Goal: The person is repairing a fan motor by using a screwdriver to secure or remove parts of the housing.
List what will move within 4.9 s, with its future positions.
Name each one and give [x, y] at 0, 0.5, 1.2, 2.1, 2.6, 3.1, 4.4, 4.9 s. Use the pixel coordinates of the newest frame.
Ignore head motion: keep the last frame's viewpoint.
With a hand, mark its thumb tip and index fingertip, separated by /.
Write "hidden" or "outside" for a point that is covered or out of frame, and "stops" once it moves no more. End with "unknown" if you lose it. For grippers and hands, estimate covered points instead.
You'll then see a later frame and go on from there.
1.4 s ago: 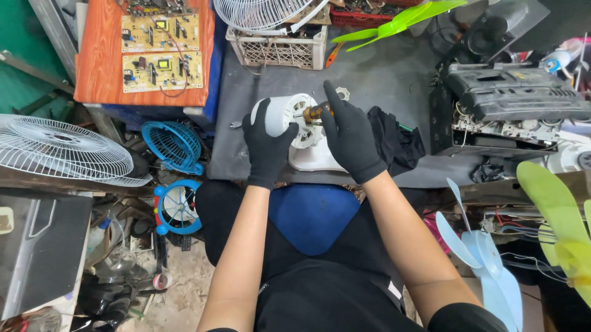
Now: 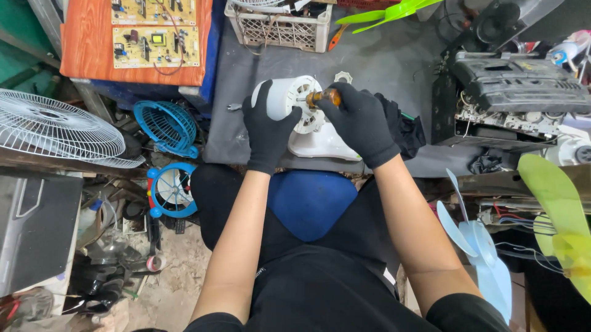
amber-handled screwdriver: [319, 98] [319, 102] [317, 101] [321, 101] [349, 101] [339, 100] [317, 110] [319, 108]
left hand: [295, 112]/[269, 82] [295, 114]/[269, 83] [294, 116]/[268, 86] [293, 119]/[267, 88] [290, 125]/[268, 93] stops
right hand: [322, 103]/[332, 94] [317, 98]/[338, 112] [315, 103]/[311, 82] [311, 99]/[336, 109] [355, 99]/[354, 95] [342, 100]/[344, 91] [320, 116]/[314, 98] [323, 120]/[321, 83]

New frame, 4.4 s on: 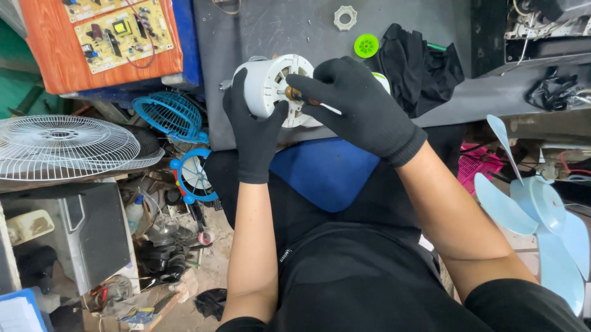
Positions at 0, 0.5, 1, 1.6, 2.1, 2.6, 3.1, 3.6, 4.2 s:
amber-handled screwdriver: [297, 93] [297, 92] [298, 99] [300, 96] [334, 63] [322, 71] stops
right hand: [304, 99]/[289, 79] [308, 104]/[291, 60] [306, 114]/[290, 68] [303, 108]/[294, 77] [348, 62]/[346, 48] [324, 77]/[325, 55] [310, 71]/[332, 68] [310, 77]/[332, 68] [314, 69]/[328, 68]

